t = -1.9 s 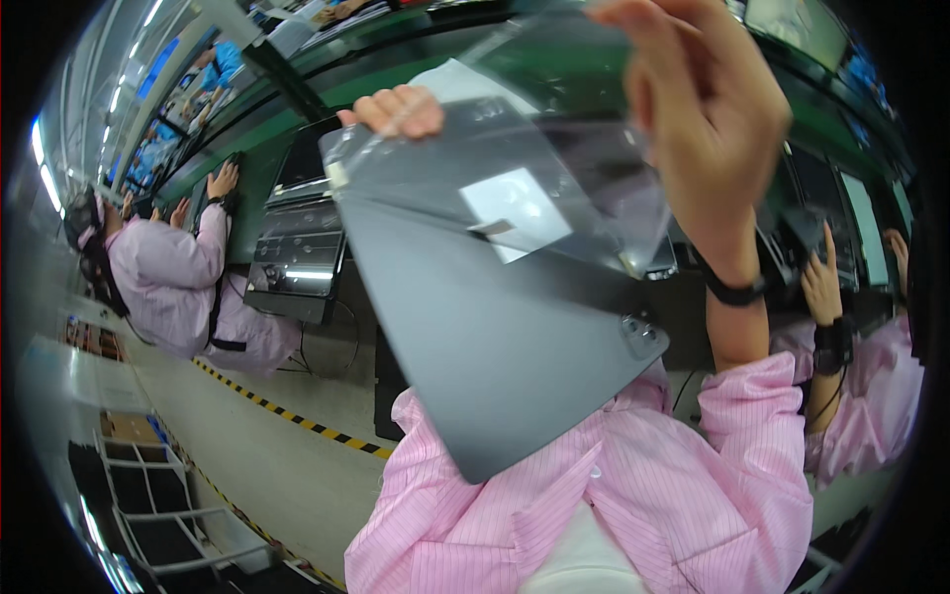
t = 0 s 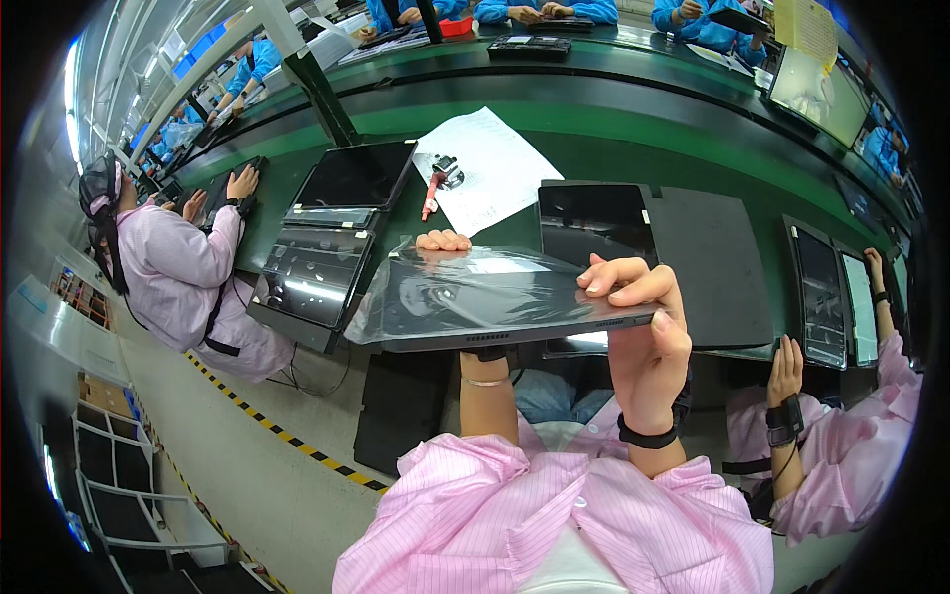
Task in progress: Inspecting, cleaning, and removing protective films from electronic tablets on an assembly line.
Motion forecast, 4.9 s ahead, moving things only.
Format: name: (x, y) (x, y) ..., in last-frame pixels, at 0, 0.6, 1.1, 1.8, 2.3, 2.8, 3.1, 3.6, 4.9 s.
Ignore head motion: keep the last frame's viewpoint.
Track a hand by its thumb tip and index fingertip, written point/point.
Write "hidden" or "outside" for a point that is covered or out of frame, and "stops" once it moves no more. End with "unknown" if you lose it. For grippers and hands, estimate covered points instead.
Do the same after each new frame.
grey tablet with protective film: (505, 297) (598, 190) (606, 294) (723, 275) (719, 265) stops
grey tablet with protective film: (597, 245) (597, 245) (597, 245) (597, 245) (589, 239) (580, 234) (730, 264) (786, 281) (784, 315)
right hand: (658, 328)/(615, 303) (710, 198)/(694, 174) (686, 215)/(665, 213) (749, 219)/(752, 212) (635, 286)/(659, 265) (649, 265)/(654, 258) (705, 220)/(695, 259) (734, 229)/(713, 273) (700, 224)/(695, 298)

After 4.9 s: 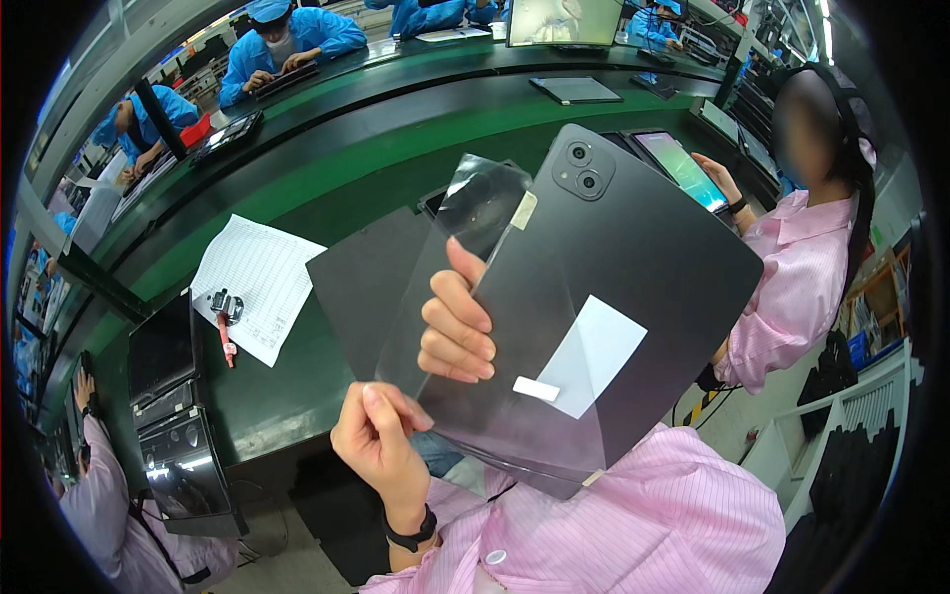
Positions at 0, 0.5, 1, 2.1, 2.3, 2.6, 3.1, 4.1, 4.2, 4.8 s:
grey tablet with protective film: (594, 304) (627, 290) (404, 367) (286, 369) (269, 415) (293, 420) (347, 406) (304, 442) (312, 451) (392, 302)
left hand: (364, 385)/(399, 415) (306, 438)/(358, 456) (238, 439)/(302, 408) (154, 425)/(174, 397) (135, 453)/(176, 433) (115, 386)/(164, 391) (128, 348)/(189, 374) (151, 367)/(184, 383) (146, 382)/(180, 400) (208, 246)/(238, 224)
right hand: (458, 242)/(489, 323) (462, 234)/(479, 307) (422, 242)/(454, 290) (457, 281)/(438, 288) (417, 362)/(406, 377) (357, 310)/(352, 324) (337, 257)/(335, 265) (460, 557)/(396, 487) (425, 481)/(418, 442) (455, 361)/(445, 345)

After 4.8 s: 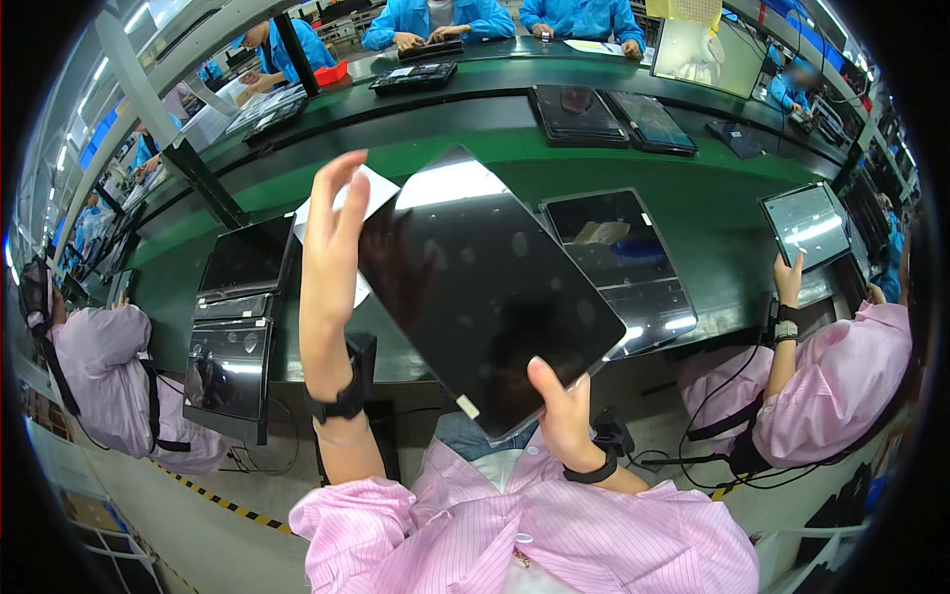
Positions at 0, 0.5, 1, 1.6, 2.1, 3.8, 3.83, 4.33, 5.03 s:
grey tablet with protective film: (623, 264) (623, 264) (623, 264) (623, 264) (623, 264) (564, 103) (560, 106) (518, 115) (518, 115)
grey tablet with protective film: (490, 290) (491, 294) (491, 294) (491, 294) (491, 294) (467, 111) (467, 119) (379, 127) (379, 127)
dark grey foam sheet: (468, 289) (468, 289) (468, 289) (468, 289) (468, 289) (470, 145) (470, 151) hidden hidden
dark grey foam sheet: hidden (562, 282) (562, 282) (562, 282) (562, 282) (574, 159) (571, 162) hidden hidden
left hand: (333, 183)/(366, 172) (349, 282)/(340, 268) (333, 243)/(321, 230) (332, 246)/(315, 230) (327, 246)/(314, 237) (433, 130)/(408, 125) (433, 137)/(407, 131) (429, 383)/(436, 389) (461, 552)/(460, 556)
right hand: (530, 364)/(526, 346) (502, 381)/(481, 416) (494, 404)/(479, 427) (496, 397)/(483, 418) (494, 404)/(481, 423) (597, 105)/(618, 131) (591, 105)/(614, 128) (578, 59)/(580, 46) (393, 237)/(388, 229)

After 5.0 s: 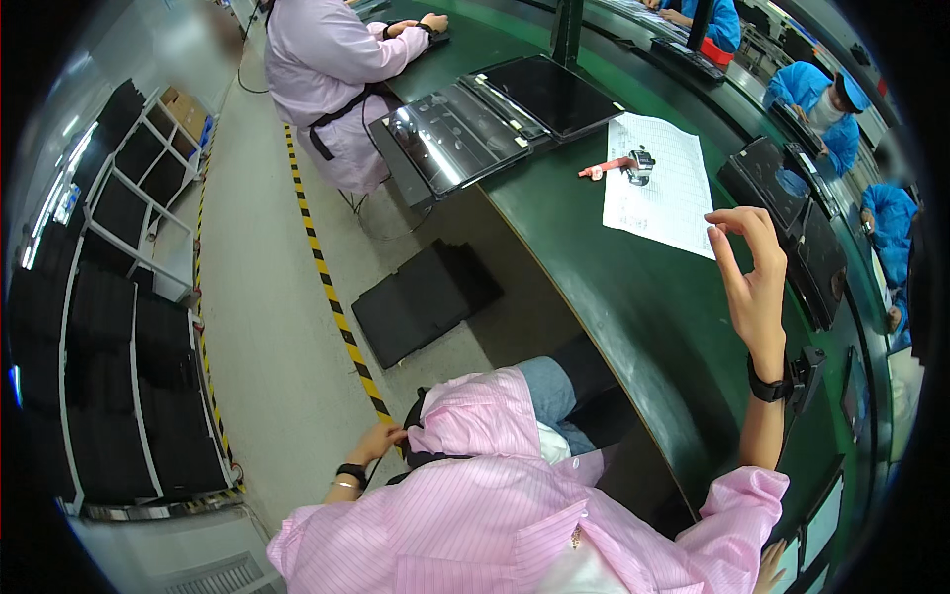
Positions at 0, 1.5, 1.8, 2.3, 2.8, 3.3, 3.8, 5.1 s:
grey tablet with protective film: (552, 94) (552, 94) (552, 94) (552, 94) (581, 91) (540, 153) (726, 395) (778, 376)
grey tablet with protective film: (855, 389) (855, 389) (855, 389) (855, 389) (855, 389) (855, 389) hidden (817, 314)
dark grey foam sheet: (416, 304) (416, 304) (416, 304) (416, 304) (426, 318) (416, 309) (321, 259) (674, 316)
left hand: (407, 432)/(401, 433) (242, 347)/(207, 329) (361, 267)/(364, 271) (392, 198)/(391, 192) (401, 354)/(373, 360) (389, 327)/(390, 339) (324, 325)/(328, 320) (625, 315)/(641, 296)
right hand: (716, 233)/(718, 224) (769, 267)/(767, 266) (716, 270)/(713, 267) (598, 108)/(632, 78) (645, 99)/(663, 68) (557, 259)/(584, 270) (675, 508)/(743, 502) (788, 269)/(817, 274)

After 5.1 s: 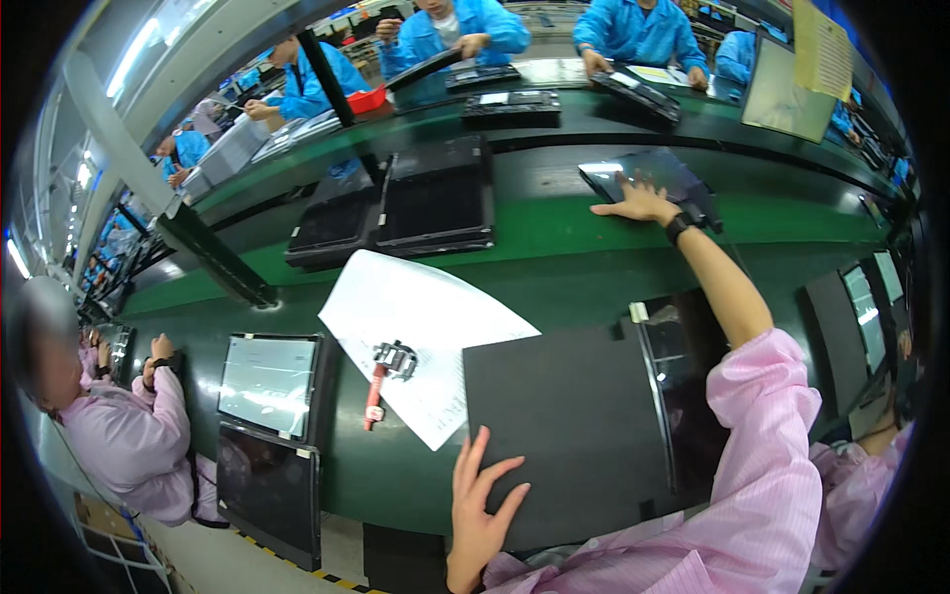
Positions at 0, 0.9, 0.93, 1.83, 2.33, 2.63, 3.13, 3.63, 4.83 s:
grey tablet with protective film: (650, 186) (655, 181) (658, 179) (615, 477) (616, 497) (644, 487) (649, 482) (657, 476) (642, 482)
dark grey foam sheet: (561, 431) (566, 446) (565, 444) (521, 442) stops
left hand: (525, 489)/(518, 465) (522, 490)/(514, 470) (523, 494)/(515, 473) outside/(584, 551) outside/(541, 533) outside/(576, 542) outside outside outside/(528, 593)
right hand: (598, 213)/(621, 174) (645, 193)/(640, 175) (657, 192)/(651, 176) (678, 551)/(674, 555) outside/(727, 525) (724, 494)/(717, 468) (721, 472)/(708, 458) (728, 473)/(722, 460) (719, 478)/(713, 458)

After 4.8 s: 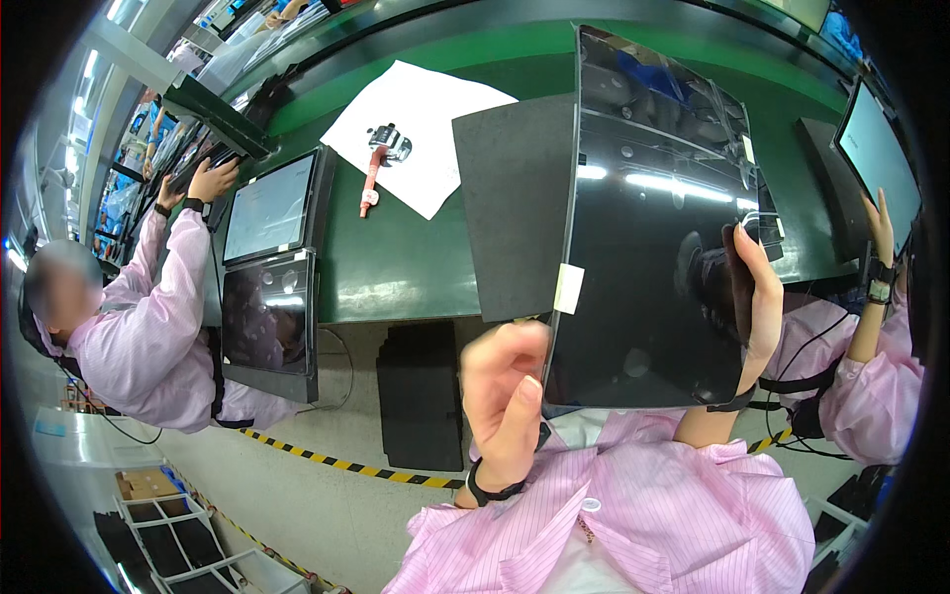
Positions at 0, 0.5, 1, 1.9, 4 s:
grey tablet with protective film: (653, 238) (650, 242) (647, 243) (648, 248) (786, 387)
left hand: (536, 393)/(533, 332) (587, 422)/(573, 367) (605, 411)/(578, 369) (543, 405)/(507, 301) (653, 419)/(646, 440)
right hand: (738, 239)/(727, 220) (736, 234)/(724, 217) (730, 234)/(705, 220) (728, 242)/(708, 221) (888, 229)/(876, 223)

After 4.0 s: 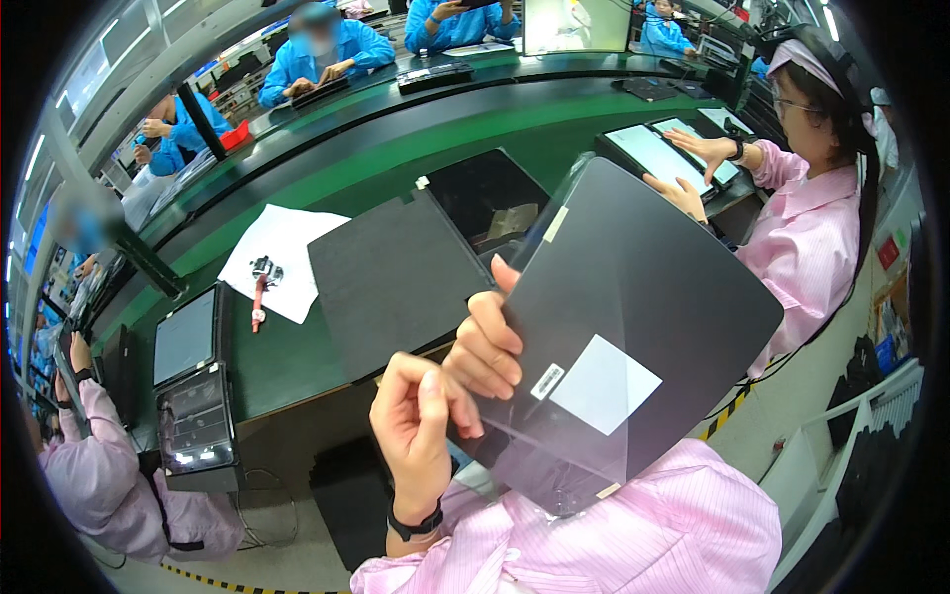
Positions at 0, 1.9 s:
grey tablet with protective film: (623, 334) (474, 379)
left hand: (433, 365)/(448, 391) (342, 395)/(320, 379)
right hand: (703, 167)/(684, 171) (494, 263)/(522, 314)

